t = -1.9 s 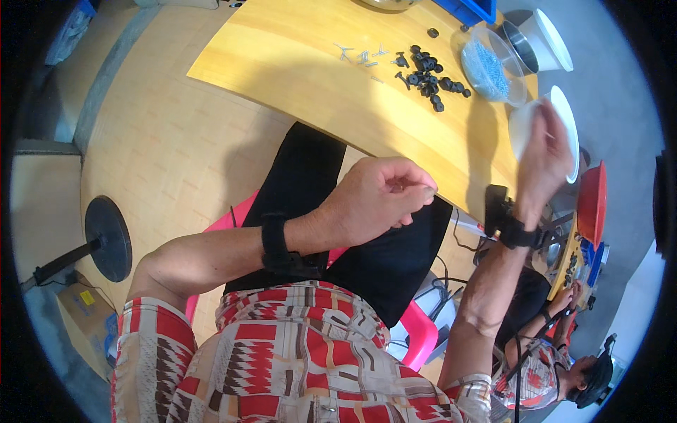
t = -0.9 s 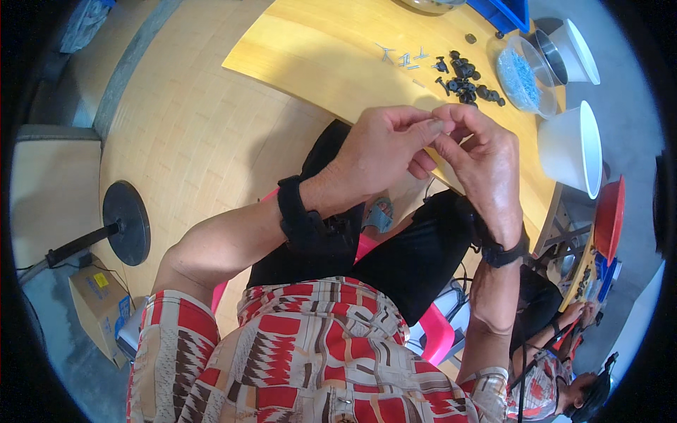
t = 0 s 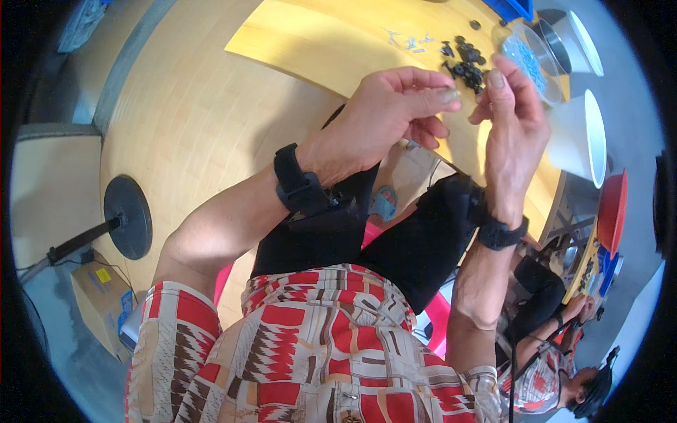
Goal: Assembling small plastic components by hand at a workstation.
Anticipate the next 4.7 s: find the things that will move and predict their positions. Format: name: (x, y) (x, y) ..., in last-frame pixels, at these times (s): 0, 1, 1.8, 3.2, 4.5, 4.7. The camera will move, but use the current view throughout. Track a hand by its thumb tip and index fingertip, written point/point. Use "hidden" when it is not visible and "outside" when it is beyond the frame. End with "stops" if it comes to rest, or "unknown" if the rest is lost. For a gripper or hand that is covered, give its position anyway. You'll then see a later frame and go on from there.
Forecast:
small black plastic disc: hidden (496, 214) (491, 211) (486, 209) (482, 214) (481, 212)
tiny light blue pin with spring: hidden (493, 205) (486, 207) (481, 204) (479, 210) (488, 209)
left hand: (444, 91)/(449, 90) (483, 205)/(489, 194) (477, 207)/(481, 196) (473, 209)/(477, 196) stops
right hand: (497, 73)/(493, 67) (499, 210)/(500, 197) (490, 216)/(491, 203) (477, 212)/(484, 202) (483, 217)/(487, 207) (496, 217)/(490, 204)

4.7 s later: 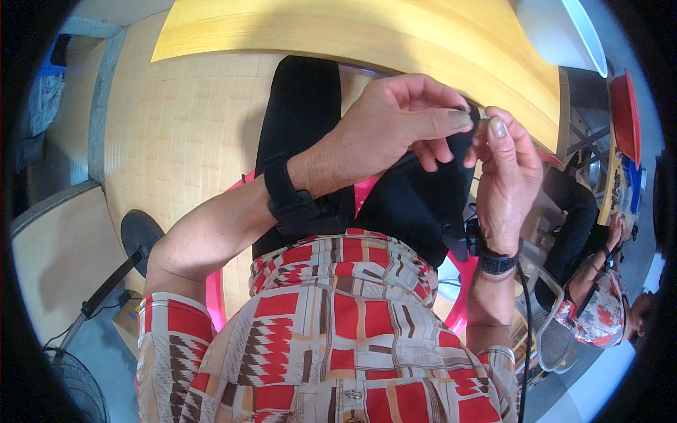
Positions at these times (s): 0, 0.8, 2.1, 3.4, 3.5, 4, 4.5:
small black plastic disc: (465, 110) hidden (461, 116) (471, 136) (472, 128) (433, 46) (420, 27)
tiny light blue pin with spring: (484, 117) hidden hidden hidden hidden (443, 45) (427, 26)
left hand: (459, 122)/(462, 110) (462, 122)/(451, 140) (454, 122)/(467, 107) (465, 141)/(473, 132) (464, 132)/(473, 125) (425, 49)/(443, 46) (400, 31)/(419, 27)
right hand: (497, 124)/(485, 112) (480, 126)/(469, 114) (478, 140)/(485, 129) (476, 145)/(490, 133) (475, 136)/(489, 125) (483, 34)/(480, 29) outside

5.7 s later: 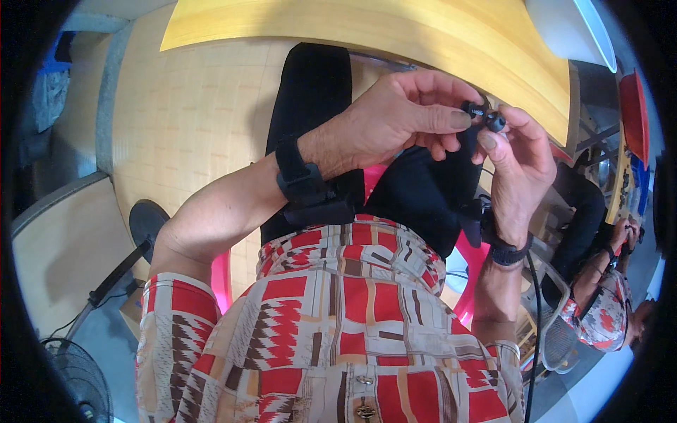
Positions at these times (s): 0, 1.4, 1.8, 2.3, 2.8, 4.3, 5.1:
small black plastic disc: (470, 109) (480, 120) (482, 127) (484, 127) (486, 129) (488, 142) (496, 147)
round black plastic cap: (495, 122) (501, 136) (496, 136) (507, 140) (507, 142) (498, 147) (504, 148)
tiny light blue pin with spring: (479, 112) (488, 127) (489, 128) (492, 134) (495, 135) hidden hidden
left hand: (459, 116)/(474, 99) (464, 117)/(484, 109) (466, 125)/(484, 114) (468, 126)/(487, 115) (476, 129)/(490, 123) (480, 147)/(490, 128) (484, 156)/(495, 131)
right hand: (483, 135)/(502, 105) (481, 154)/(506, 126) (479, 155)/(504, 127) (487, 156)/(515, 129) (488, 159)/(513, 131) (482, 167)/(502, 133) (498, 171)/(514, 137)

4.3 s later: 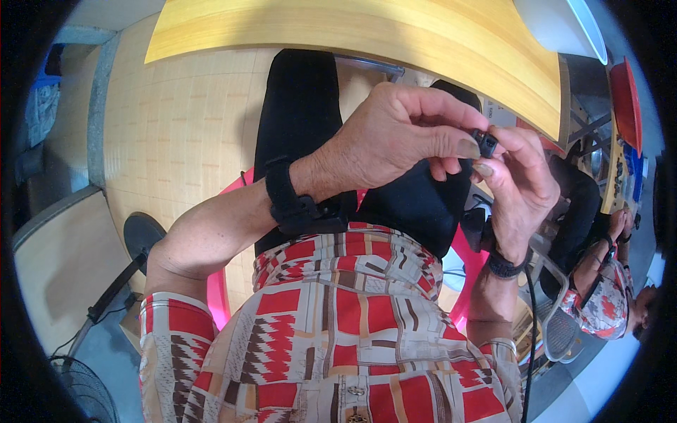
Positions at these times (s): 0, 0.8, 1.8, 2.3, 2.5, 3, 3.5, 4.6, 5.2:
small black plastic disc: (478, 141) (486, 145) (490, 151) (486, 139) (482, 133) (468, 126) (467, 117) (489, 130) (480, 127)
round black plastic cap: (488, 145) (497, 148) (500, 151) (495, 141) (491, 134) (478, 126) (473, 119) (495, 135) (489, 128)
left hand: (469, 146)/(479, 126) (474, 154)/(484, 129) (471, 160)/(482, 134) (468, 147)/(478, 123) (468, 141)/(477, 121) (467, 138)/(465, 121) (453, 111)/(459, 119) (480, 124)/(479, 126) (459, 141)/(463, 118)
right hand: (473, 166)/(492, 131) (489, 170)/(504, 134) (494, 171)/(507, 135) (488, 162)/(503, 126) (477, 156)/(499, 119) (460, 147)/(482, 111) (456, 135)/(475, 102) (483, 141)/(495, 116) (478, 142)/(495, 112)

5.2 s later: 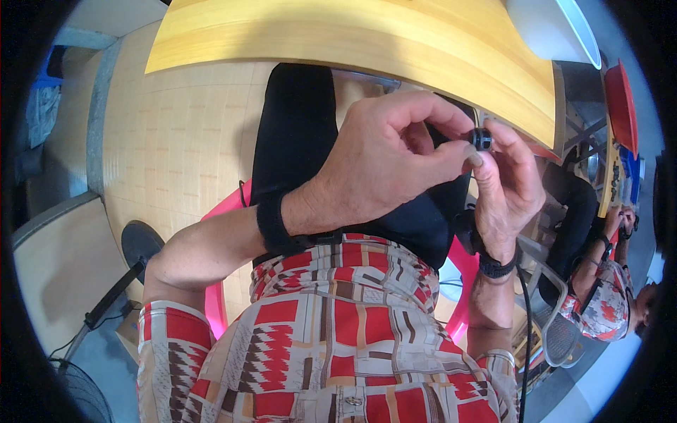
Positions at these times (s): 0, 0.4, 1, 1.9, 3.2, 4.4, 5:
small black plastic disc: (475, 139) (509, 132) (588, 27) hidden hidden hidden hidden
round black plastic cap: (483, 140) (515, 135) (591, 30) hidden hidden hidden hidden
small black plastic disc: hidden outside outside outside (386, 35) (441, 87) (454, 106)
left hand: (453, 154)/(458, 130) (454, 140)/(456, 124) (436, 102)/(440, 99) (397, 46)/(409, 54) (370, 31)/(401, 44) (435, 103)/(439, 79) (440, 113)/(452, 93)
right hand: (473, 154)/(490, 124) (505, 148)/(518, 119) (598, 34)/(610, 38) (443, 9)/outside outside (463, 108)/(463, 91) (474, 125)/(473, 101)

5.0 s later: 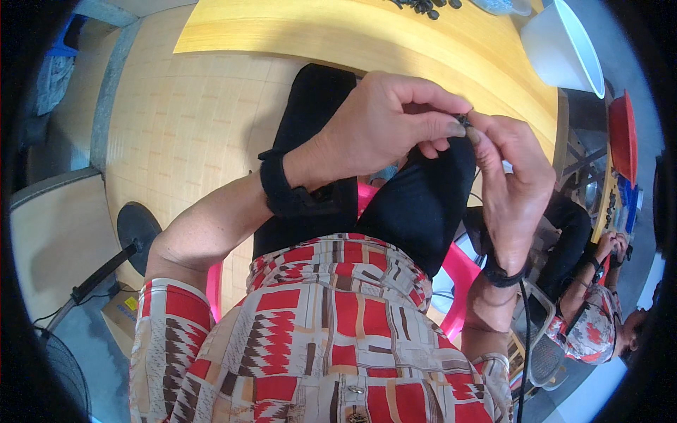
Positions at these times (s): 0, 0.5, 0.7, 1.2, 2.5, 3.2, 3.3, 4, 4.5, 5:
small black plastic disc: (461, 121) (459, 104) (450, 94) (419, 49) (425, 53) (472, 149) stops
round black plastic cap: hidden hidden hidden hidden (455, 51) (487, 154) (490, 160) (488, 162) stops
tiny light blue pin with spring: (465, 107) (468, 107) (457, 98) (431, 51) (442, 57) (477, 150) (478, 154) stops
left hand: (449, 126)/(460, 109) (452, 108)/(466, 101) (443, 99)/(457, 90) (413, 57)/(427, 50) (424, 64)/(436, 55) (459, 155)/(472, 136) (459, 156)/(472, 137) (463, 144)/(478, 141) (459, 144)/(477, 141) (464, 164)/(478, 144)
right hand: (477, 139)/(479, 118) (490, 96)/(496, 78) (487, 62)/(488, 51) (457, 20)/(458, 10) (454, 61)/(460, 39) (480, 169)/(498, 141) (479, 173)/(497, 146) (476, 177)/(496, 152) (477, 177)/(495, 152) (476, 179)/(501, 154)

